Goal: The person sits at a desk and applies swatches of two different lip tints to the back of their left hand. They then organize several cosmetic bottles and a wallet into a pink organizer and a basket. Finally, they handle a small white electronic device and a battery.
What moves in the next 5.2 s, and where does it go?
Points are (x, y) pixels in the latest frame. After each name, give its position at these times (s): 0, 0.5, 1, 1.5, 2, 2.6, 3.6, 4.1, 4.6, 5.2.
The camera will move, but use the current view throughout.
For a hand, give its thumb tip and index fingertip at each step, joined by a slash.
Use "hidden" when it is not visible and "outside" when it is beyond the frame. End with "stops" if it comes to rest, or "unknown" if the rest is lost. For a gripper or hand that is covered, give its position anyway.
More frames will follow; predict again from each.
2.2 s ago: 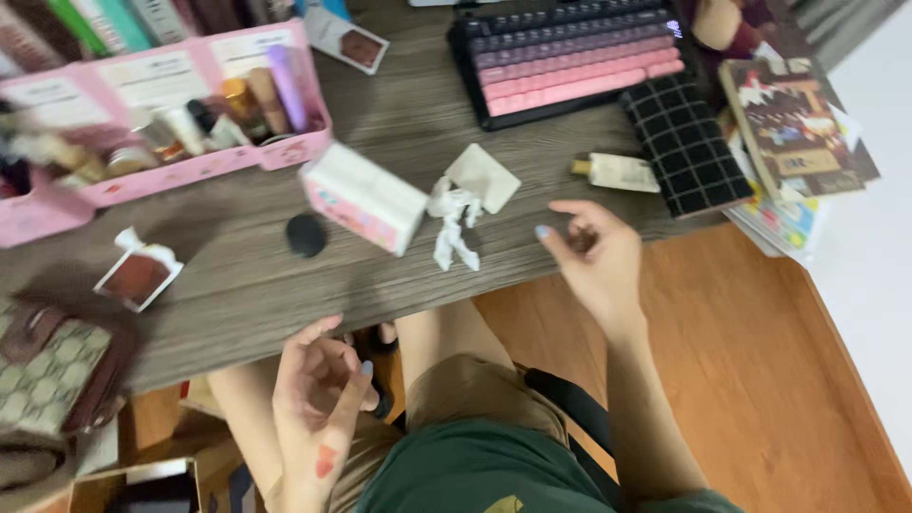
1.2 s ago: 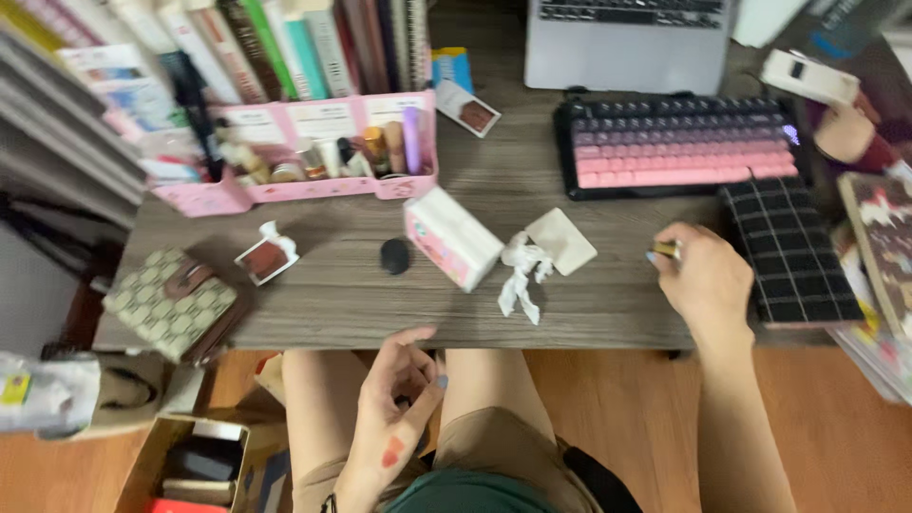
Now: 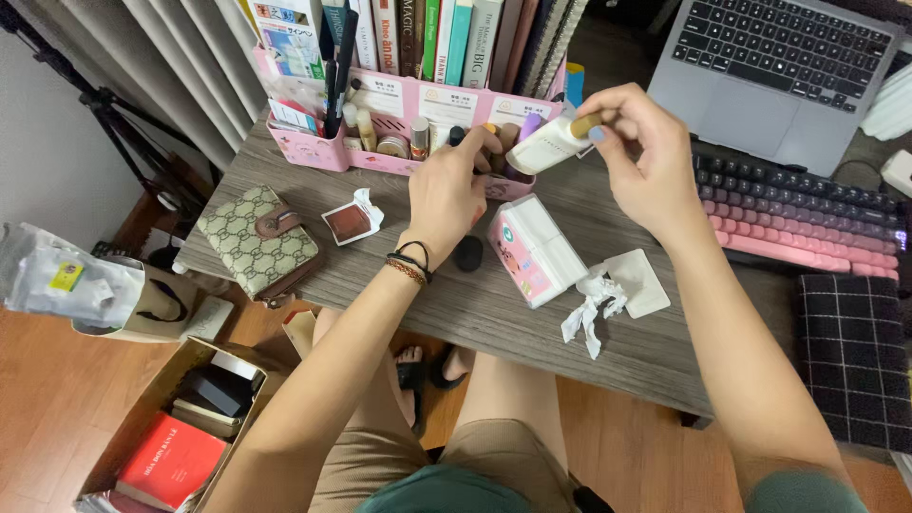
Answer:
white bottle with gold cap: (550, 144) (553, 143) (596, 155) (602, 148) (599, 153) (602, 155) (589, 188) (582, 193) (574, 200) (574, 200)
brown lip tint tube: (506, 140) (506, 140) (505, 145) hidden hidden hidden (491, 151) (397, 224) (383, 304) (383, 308)
left hand: (478, 178)/(490, 148) (480, 175)/(488, 149) (489, 170)/(492, 146) (511, 146)/(535, 111) (500, 147)/(534, 116) (489, 146)/(512, 106) (489, 121)/(510, 78) (388, 215)/(370, 175) (367, 304)/(343, 268) (368, 312)/(346, 274)
right hand: (597, 130)/(587, 112) (597, 124)/(588, 111) (648, 135)/(639, 118) (650, 131)/(645, 113) (643, 132)/(638, 117) (642, 136)/(639, 122) (614, 170)/(607, 152) (526, 179)/(526, 167) (512, 176)/(509, 173) (448, 139)/(447, 135)

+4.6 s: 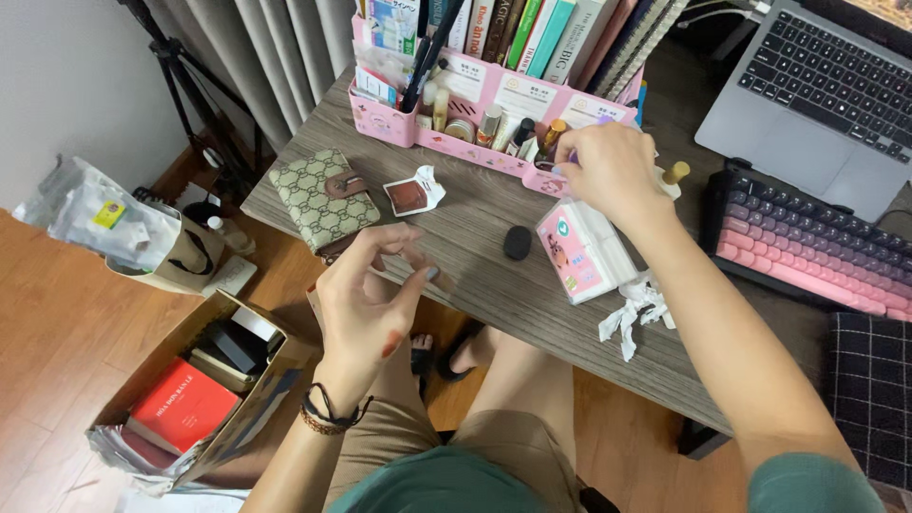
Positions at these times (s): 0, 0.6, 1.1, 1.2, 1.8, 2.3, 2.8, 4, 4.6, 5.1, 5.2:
white bottle with gold cap: (668, 182) (668, 182) (668, 182) (668, 182) (668, 182) (668, 182) (668, 182) (668, 182) (662, 186) (621, 144) (613, 148)
brown lip tint tube: (432, 274) (430, 279) (421, 283) (423, 284) (552, 160) hidden hidden hidden (555, 147) stops
purple cosmetic tube: (600, 140) (600, 140) (600, 140) (600, 140) (600, 140) (600, 140) (600, 143) (582, 136) (572, 146) stops
left hand: (425, 269)/(411, 230) (425, 277)/(413, 236) (418, 283)/(405, 243) (420, 284)/(405, 244) (545, 134)/(545, 89) (571, 133)/(603, 98) (559, 141)/(590, 114) (559, 135)/(582, 107) (532, 170)/(547, 126) (479, 276)/(481, 243) (477, 282)/(478, 251)
right hand: (568, 170)/(565, 166) (514, 122)/(514, 119) (514, 130)/(508, 131) (506, 138)/(508, 135) (634, 121)/(640, 110) (642, 148)/(647, 138) (606, 143)/(619, 119) (586, 146)/(593, 112) (671, 169)/(686, 163) (639, 124)/(650, 124) (629, 127)/(639, 125)

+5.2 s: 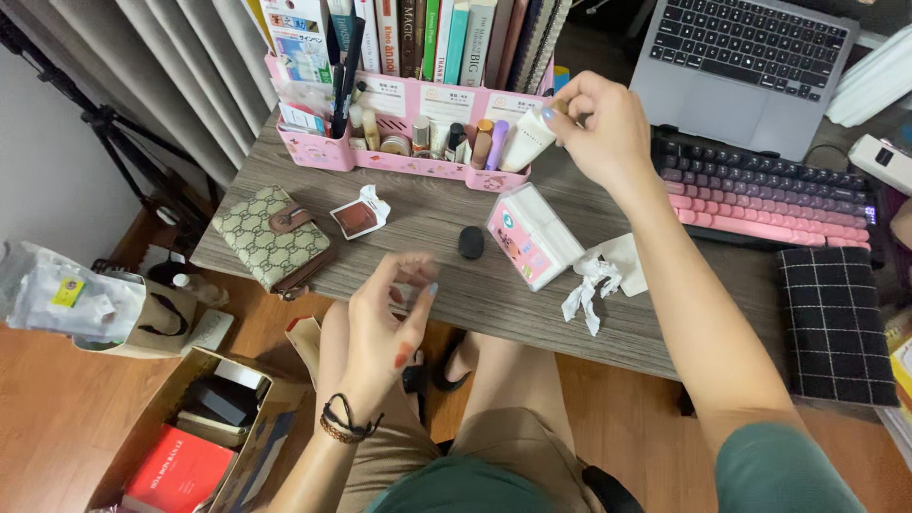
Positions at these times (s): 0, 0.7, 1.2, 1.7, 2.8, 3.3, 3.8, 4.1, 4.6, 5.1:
black round makeup sponge: (472, 242) (472, 242) (472, 242) (472, 242) (508, 232) (487, 268) (469, 298) (460, 315) (531, 159) (546, 136)
left hand: (431, 288)/(425, 258) (436, 303)/(436, 277) (437, 307)/(440, 283) (438, 312)/(441, 288) (513, 259)/(506, 184) (491, 251)/(479, 206) (469, 238)/(465, 206) (437, 240)/(422, 203) (433, 298)/(425, 261) (436, 304)/(432, 273)
right hand: (550, 114)/(559, 111) (529, 123)/(525, 107) (524, 120)/(532, 102) (525, 121)/(532, 102) (527, 231)/(523, 222) (565, 188)/(564, 182) (505, 311)/(506, 288) (463, 334)/(457, 297) (527, 171)/(535, 154) (536, 154)/(531, 139)

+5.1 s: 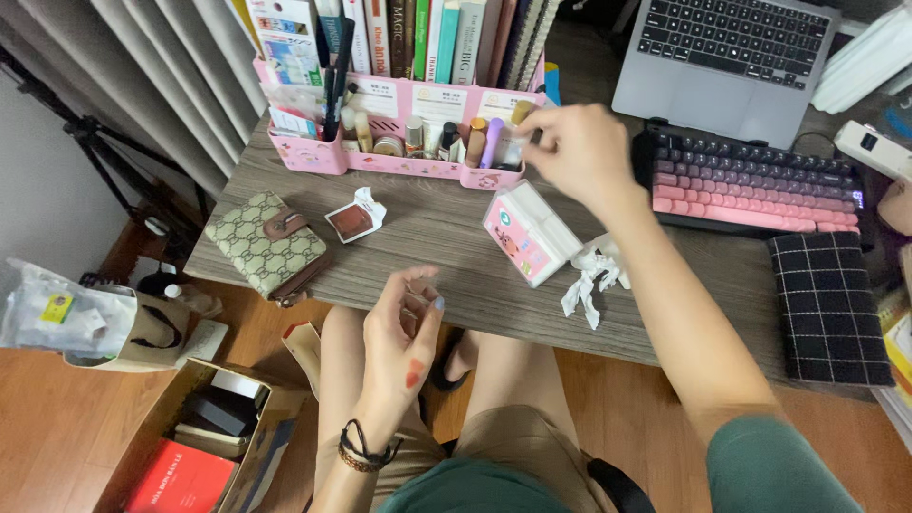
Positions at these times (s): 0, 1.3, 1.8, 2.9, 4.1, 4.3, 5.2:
black checked wallet with pink lining: (828, 308) (828, 308) (823, 306) (569, 319) (510, 294) (516, 299) (523, 284)
left hand: (438, 304)/(432, 274) (490, 354)/(472, 288) (522, 353)/(515, 295) (587, 358)/(547, 246) (470, 333)/(433, 276) (498, 366)/(424, 268) (424, 345)/(455, 316)
right hand: (529, 153)/(523, 138) (667, 327)/(755, 295) (807, 357)/(898, 364) (610, 411)/(679, 357) (582, 299)/(572, 320) (589, 305)/(579, 321) (612, 325)/(616, 271)

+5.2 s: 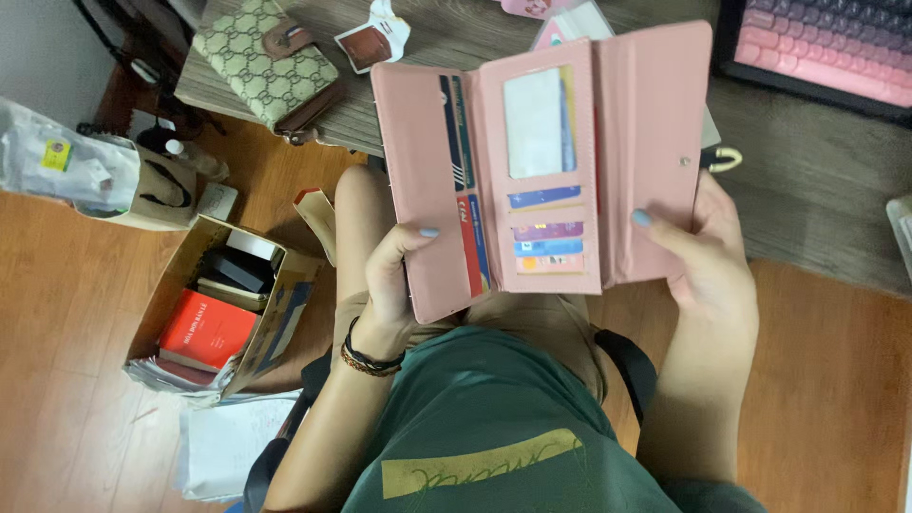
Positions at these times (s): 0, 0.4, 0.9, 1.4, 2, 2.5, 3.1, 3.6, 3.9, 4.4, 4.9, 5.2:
black checked wallet with pink lining: (542, 171) (537, 162) (545, 155) (553, 160) (556, 159) (555, 163) (538, 160) (541, 161) (550, 160) (545, 165) stops
left hand: (424, 231)/(461, 202) (462, 228)/(454, 169) (507, 241)/(452, 151) (542, 233)/(449, 135) (506, 245)/(480, 158) (507, 250)/(488, 170) (518, 230)/(432, 140) (518, 234)/(464, 151) (522, 237)/(479, 154) (531, 237)/(482, 157) (510, 239)/(472, 161) (511, 236)/(467, 155)
right hand: (643, 221)/(657, 159) (655, 195)/(654, 152) (676, 161)/(658, 131) (653, 195)/(636, 163) (675, 174)/(669, 156) (671, 187)/(669, 172) (539, 248)/(574, 194) (561, 228)/(580, 204) (573, 220)/(588, 195) (547, 251)/(581, 190) (563, 231)/(588, 194) (566, 225)/(586, 193)

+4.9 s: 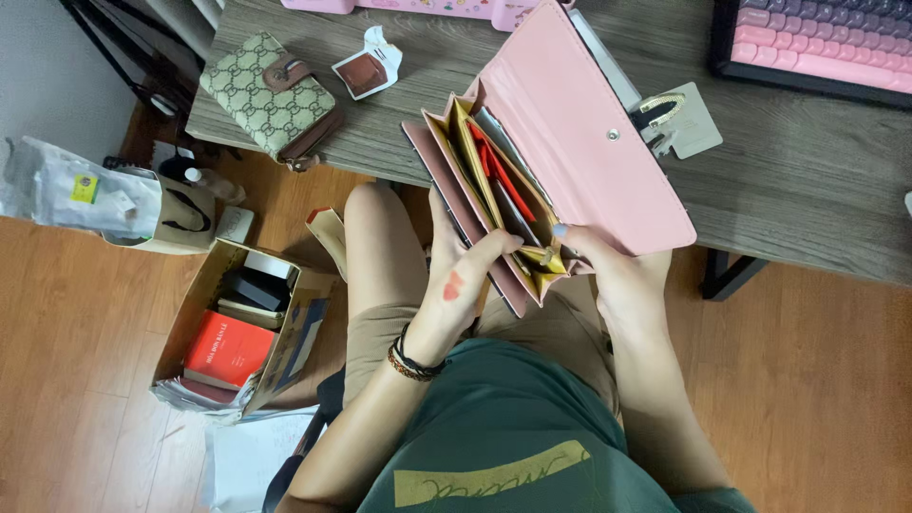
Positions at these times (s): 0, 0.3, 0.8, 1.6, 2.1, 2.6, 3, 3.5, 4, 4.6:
black checked wallet with pink lining: (542, 168) (540, 167) (542, 157) (546, 142) (553, 151) (557, 159) (565, 160) (563, 155) (570, 156) (523, 196)
left hand: (511, 242)/(470, 167) (511, 239)/(464, 161) (520, 228)/(447, 143) (511, 215)/(464, 148) (523, 235)/(487, 164) (532, 239)/(515, 180) (551, 241)/(504, 153) (527, 247)/(531, 193) (504, 189)/(452, 141) (531, 205)/(520, 164)
right hand: (566, 231)/(589, 192) (568, 225)/(588, 191) (568, 218)/(582, 193) (611, 165)/(641, 134) (623, 190)/(650, 151) (623, 200)/(655, 163) (621, 199)/(647, 171) (619, 196)/(643, 173) (630, 199)/(640, 174) (578, 216)/(577, 165)

